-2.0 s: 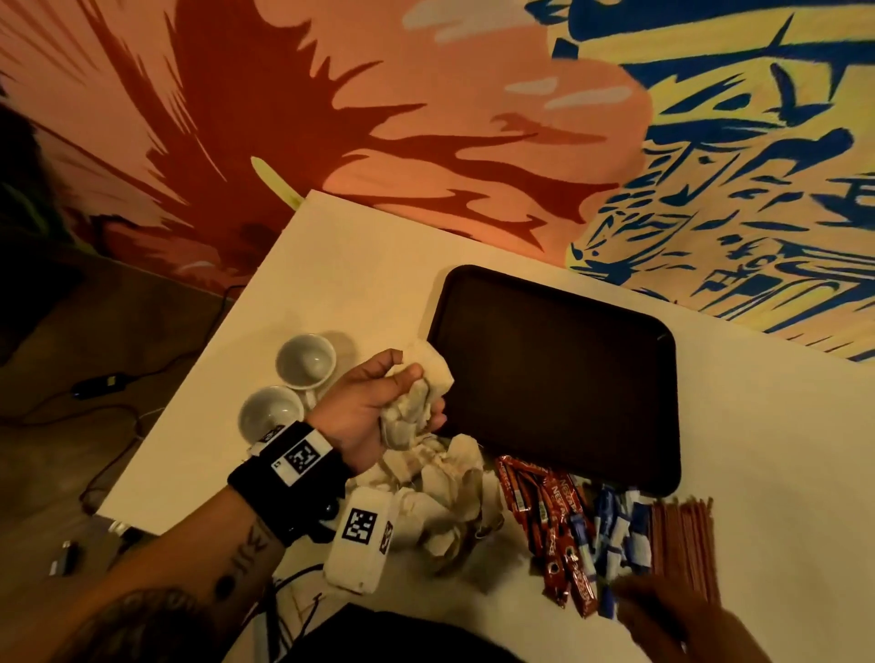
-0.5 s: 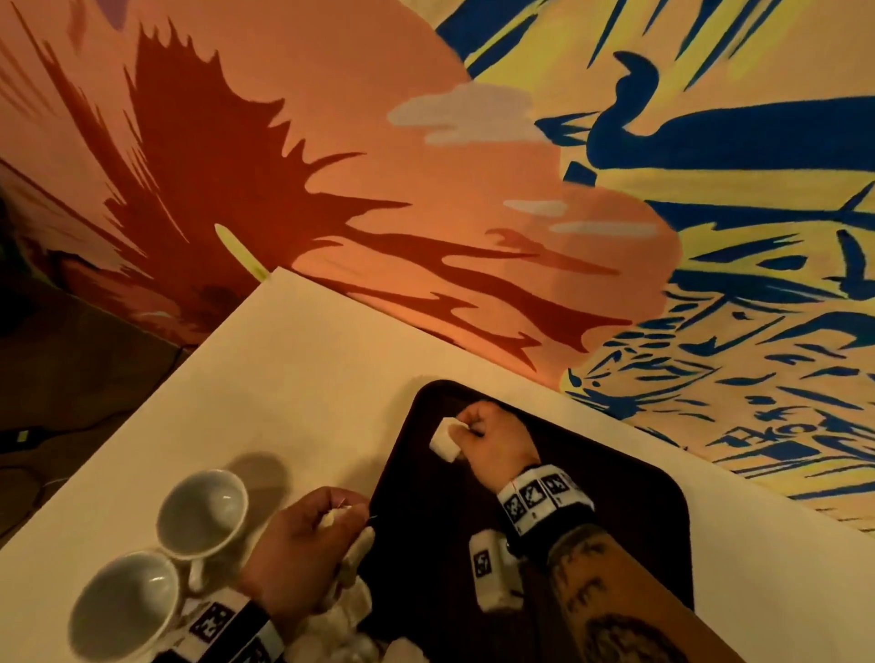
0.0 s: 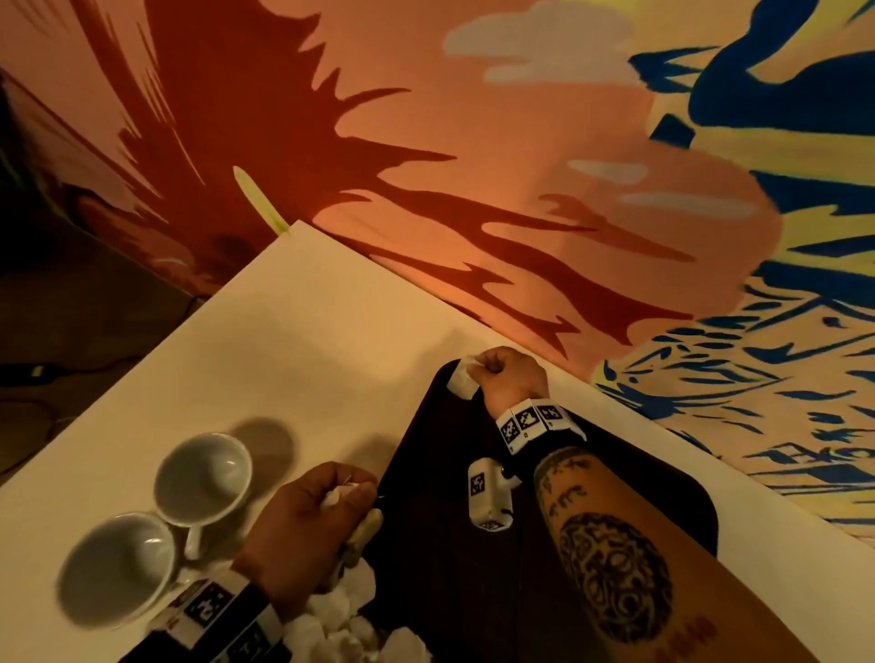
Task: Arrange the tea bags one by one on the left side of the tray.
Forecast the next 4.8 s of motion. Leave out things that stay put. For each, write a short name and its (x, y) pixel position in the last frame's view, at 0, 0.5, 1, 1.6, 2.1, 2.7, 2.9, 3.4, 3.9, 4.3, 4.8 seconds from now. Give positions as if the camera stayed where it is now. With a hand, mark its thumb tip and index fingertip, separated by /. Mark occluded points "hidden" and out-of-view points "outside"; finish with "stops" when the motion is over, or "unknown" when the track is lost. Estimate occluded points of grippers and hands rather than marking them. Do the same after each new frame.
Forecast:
white tea bag: hidden hidden (482, 482) (474, 471) (490, 391) (495, 387) stops
white tea bag: hidden hidden hidden hidden hidden hidden hidden (486, 506) (499, 524) (511, 447) (522, 404)
handful of tea bags: (355, 514) (404, 492) (423, 516) (402, 500) (394, 488) (412, 477) (424, 482) (425, 502) (436, 511) (420, 498) (406, 480)
left hand: (368, 484)/(374, 489) (422, 465)/(415, 464) (462, 485)/(456, 481) (424, 462)/(428, 473) (422, 461)/(412, 471) (420, 454)/(423, 469) (433, 457)/(436, 460) (464, 492)/(455, 473) (468, 492)/(468, 500) (430, 467)/(431, 478) (419, 454)/(419, 469)
right hand: (472, 364)/(477, 365) (473, 417)/(475, 422) (462, 501)/(473, 496) (475, 458)/(476, 455) (498, 377)/(505, 374) (505, 380)/(512, 381) (452, 447)/(454, 458) (482, 498)/(486, 483) (480, 498)/(485, 465) (504, 428)/(506, 430) (524, 387)/(527, 383)

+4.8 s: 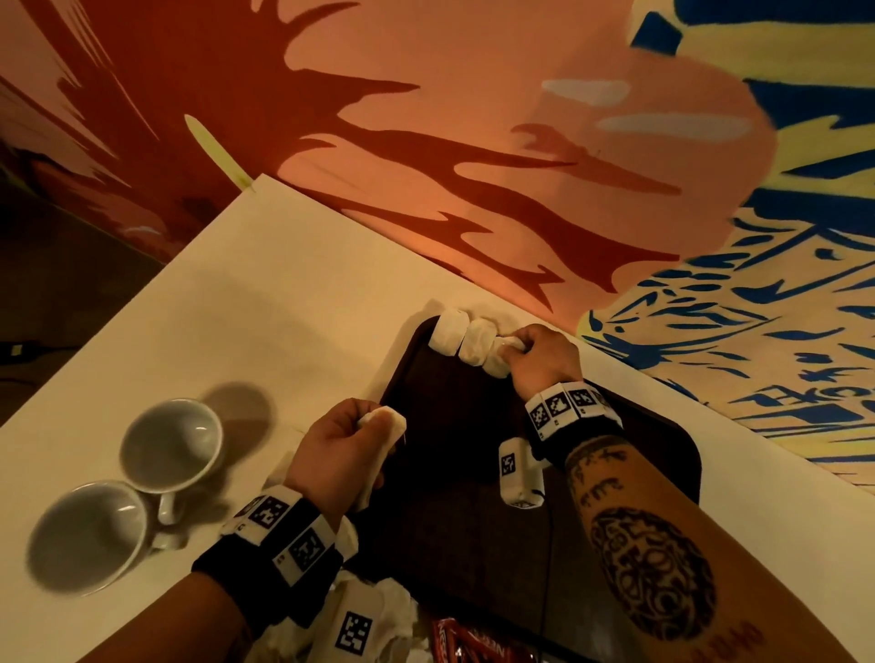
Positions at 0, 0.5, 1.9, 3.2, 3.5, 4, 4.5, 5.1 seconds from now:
white tea bag: hidden (402, 427) (435, 359) (435, 346) stops
white tea bag: hidden hidden (354, 430) (425, 441) (455, 382) (464, 355) stops
handful of tea bags: (383, 437) (390, 454) (341, 457) (379, 495) (352, 477) (355, 473) (387, 467) hidden
left hand: (394, 411)/(396, 427) (412, 419)/(407, 427) (350, 417)/(351, 433) (406, 435)/(405, 428) (363, 416)/(370, 431) (366, 411)/(373, 424) (404, 408)/(403, 417) (445, 460)/(448, 445)
right hand: (507, 342)/(511, 338) (498, 351)/(508, 342) (437, 339)/(443, 339) (432, 424)/(427, 424) (461, 368)/(463, 364) (470, 342)/(475, 333) (435, 398)/(441, 397) (459, 459)/(460, 440)

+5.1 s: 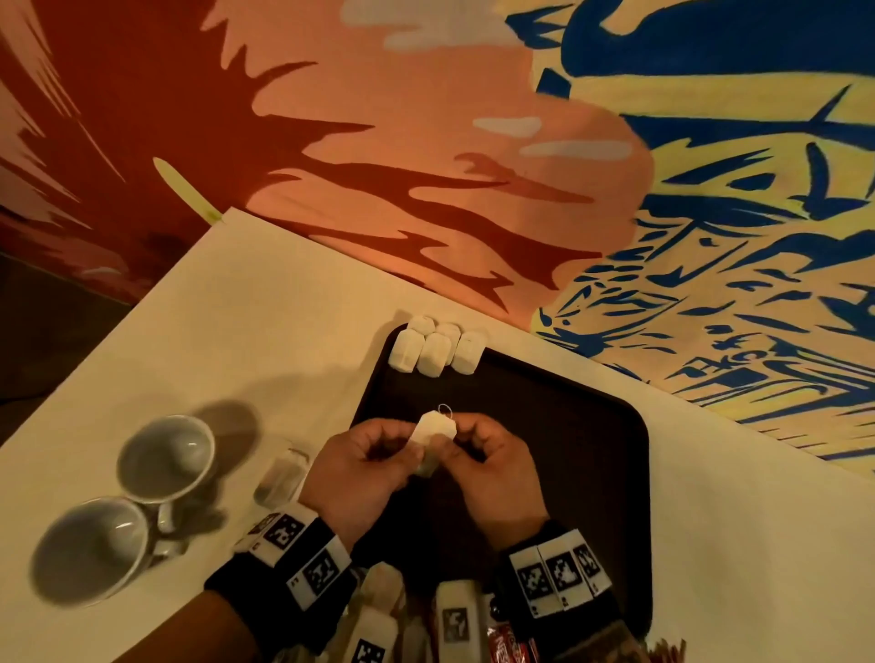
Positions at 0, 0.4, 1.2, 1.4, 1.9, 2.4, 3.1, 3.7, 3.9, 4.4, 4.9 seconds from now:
white tea bag: (432, 436) (459, 400) (458, 363) stops
handful of tea bags: hidden hidden hidden hidden (296, 603) (292, 581) (324, 529) (406, 453) (398, 476) (369, 470) (380, 446)
left hand: (422, 441)/(424, 428) (389, 447)/(389, 432) (334, 460)/(341, 450) (303, 472)/(321, 450) (312, 642)/(292, 566) (298, 590)/(297, 567) (306, 432)/(330, 454) (384, 477)/(403, 476) (410, 552)/(430, 463) (387, 440)/(394, 428) (423, 451)/(419, 416)
right hand: (435, 439)/(434, 422) (461, 384)/(462, 382) (463, 346)/(468, 344) (463, 348)/(477, 344) (435, 534)/(445, 503) (433, 540)/(444, 503) (304, 534)/(329, 515) (412, 469)/(431, 448) (402, 479)/(416, 462) (428, 442)/(421, 443) (432, 426)/(442, 405)

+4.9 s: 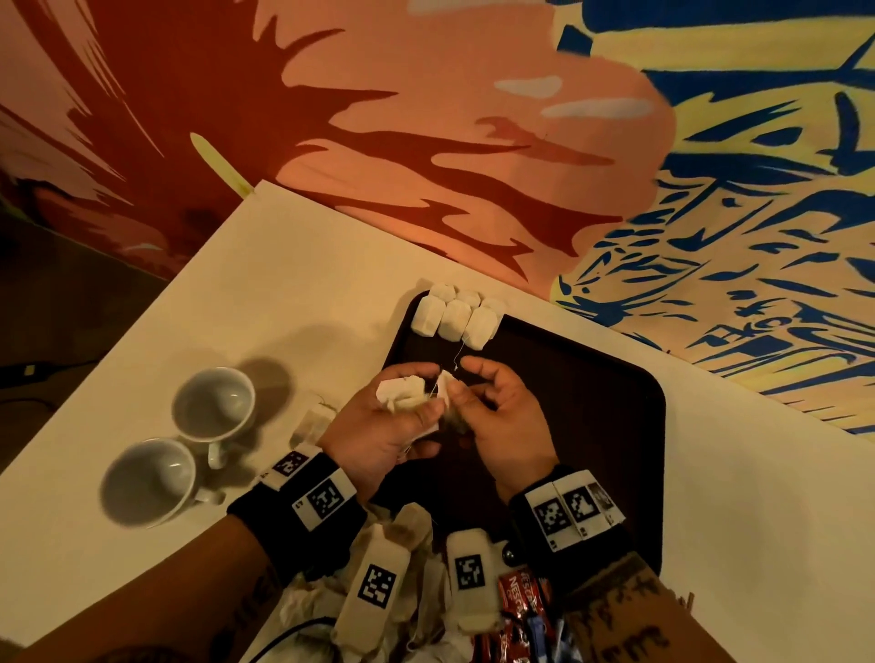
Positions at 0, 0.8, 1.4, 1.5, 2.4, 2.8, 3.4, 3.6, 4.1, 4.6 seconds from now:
white tea bag: (450, 398) (450, 373) (413, 355) (417, 346) (420, 330) stops
white tea bag: hidden hidden hidden hidden (382, 374) (412, 377) (436, 369) (440, 365) (447, 406) (444, 368)
handful of tea bags: (403, 395) (396, 389) (328, 392) (327, 390) (356, 365) (364, 369) (383, 377) (396, 383) (411, 399) (347, 382)
left hand: (443, 400)/(440, 369) (437, 381)/(437, 381) (357, 397)/(357, 385) (354, 396)/(356, 382) (390, 359)/(380, 354) (391, 341)/(400, 355) (420, 362)/(424, 359) (448, 375)/(431, 363) (438, 399)/(444, 388) (350, 369)/(358, 370)
right hand: (451, 380)/(461, 361) (444, 373)/(446, 363) (415, 343)/(422, 341) (418, 335)/(425, 334) (416, 315)/(415, 321) (431, 371)/(432, 368) (437, 394)/(448, 398) (447, 396)/(460, 400) (451, 390)/(444, 376) (448, 358)/(449, 356)

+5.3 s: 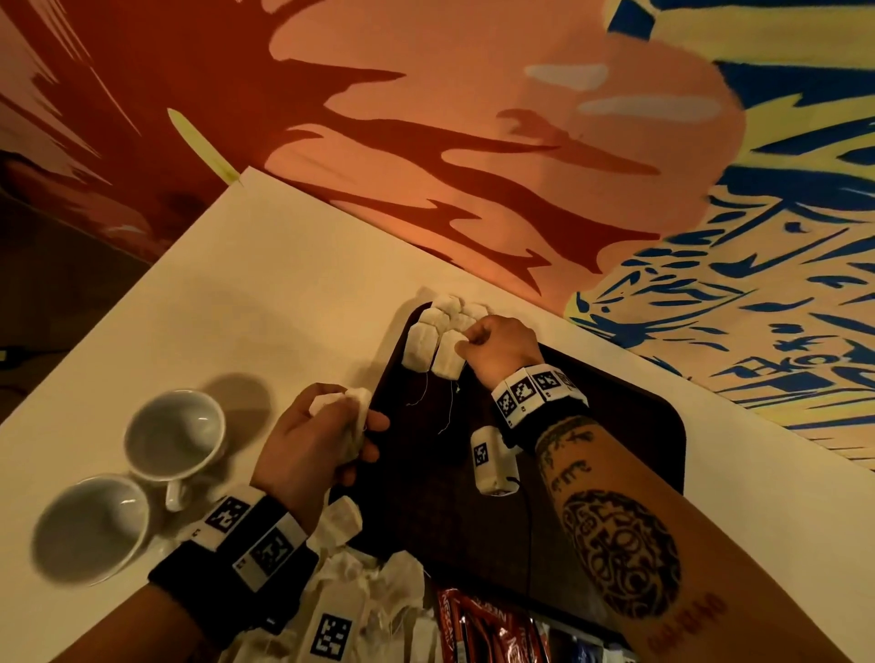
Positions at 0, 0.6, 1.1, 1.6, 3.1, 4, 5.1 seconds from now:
white tea bag: hidden (406, 426) (480, 462) (485, 460) (478, 366) stops
white tea bag: hidden hidden (434, 464) (430, 435) (410, 399) (443, 464) (409, 379)
handful of tea bags: (344, 414) (398, 435) hidden hidden hidden hidden hidden
left hand: (348, 401)/(357, 404) (441, 424)/(422, 421) (448, 430)/(471, 438) (470, 452)/(470, 438) (409, 390)/(412, 400) (436, 464)/(442, 472) (361, 471)/(363, 435)
right hand: (459, 342)/(464, 339) (430, 414)/(431, 416) (501, 422)/(495, 430) (531, 431)/(516, 403) (479, 355)/(491, 347) (459, 458)/(454, 452) (410, 363)/(420, 361)

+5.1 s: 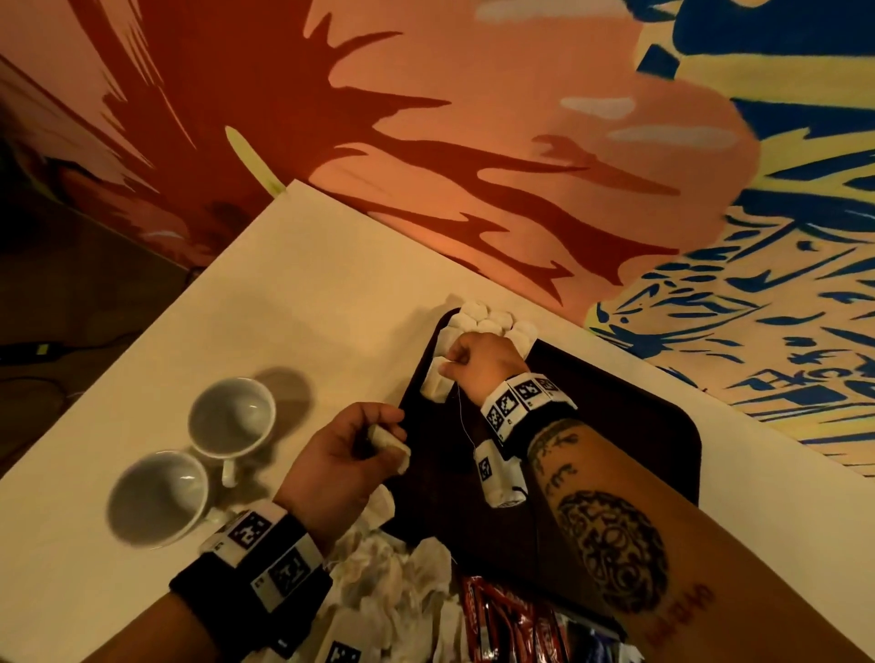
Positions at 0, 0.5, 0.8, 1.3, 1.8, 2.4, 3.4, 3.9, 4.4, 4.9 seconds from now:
white tea bag: (390, 446) (407, 443) (421, 434) (452, 472) (465, 477) (462, 443) (469, 384) stops
left hand: (399, 458)/(402, 424) (414, 445)/(416, 429) (414, 419)/(430, 407) (441, 473)/(455, 449) (447, 494)/(456, 475) (385, 469)/(395, 459) (330, 491)/(352, 467) (366, 594)/(358, 489) (340, 549)/(349, 523) (351, 533)/(327, 541)
right hand: (439, 363)/(449, 362) (443, 336)/(459, 336) (432, 443)/(422, 409) (457, 479)/(445, 446) (486, 467)/(474, 461) (460, 428)/(462, 425) (475, 416)/(484, 396) (465, 559)/(458, 535) (470, 561)/(459, 537) (426, 537)/(419, 500)

